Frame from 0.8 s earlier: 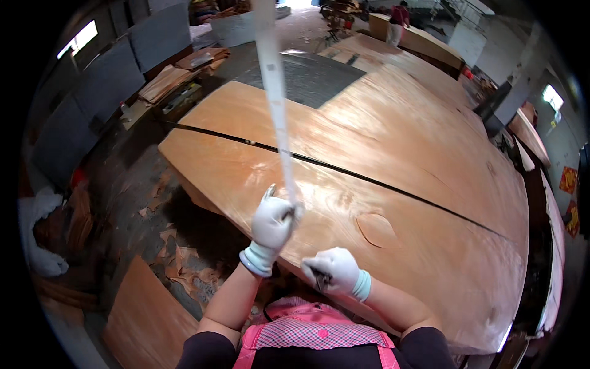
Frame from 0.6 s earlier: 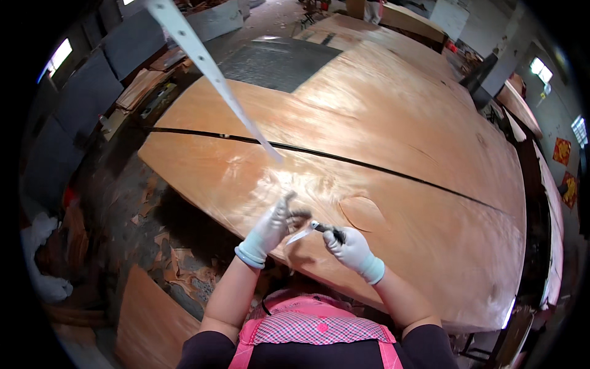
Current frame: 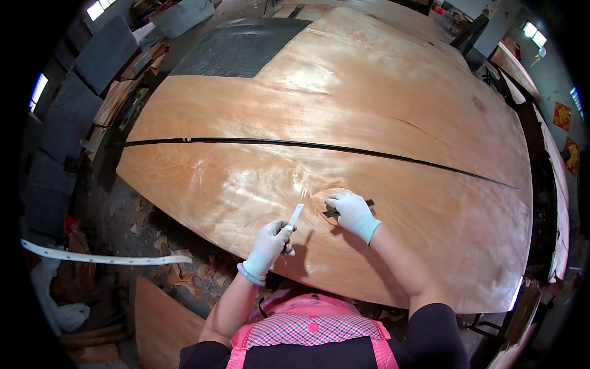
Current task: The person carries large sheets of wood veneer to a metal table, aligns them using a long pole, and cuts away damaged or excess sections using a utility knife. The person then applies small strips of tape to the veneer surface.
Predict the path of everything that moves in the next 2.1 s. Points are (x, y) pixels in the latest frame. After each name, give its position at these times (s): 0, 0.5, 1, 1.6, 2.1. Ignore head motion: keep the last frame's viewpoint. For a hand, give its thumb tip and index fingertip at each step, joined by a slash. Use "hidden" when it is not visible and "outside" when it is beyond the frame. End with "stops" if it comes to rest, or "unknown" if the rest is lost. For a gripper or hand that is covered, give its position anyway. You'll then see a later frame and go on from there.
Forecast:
black utility knife: (348, 208) (347, 212) (343, 210) (375, 194) (390, 240)
short white tape piece: (296, 215) (316, 200) (310, 208) (311, 201) (311, 201)
short white tape piece: hidden hidden hidden (343, 223) (362, 227)
left hand: (291, 227)/(295, 231) (310, 208)/(313, 210) (305, 220)/(308, 228) (341, 228)/(342, 233) (360, 230)/(362, 238)
right hand: (336, 210)/(329, 198) (333, 220)/(326, 204) (330, 216)/(313, 205) (375, 201)/(366, 186) (379, 244)/(368, 222)

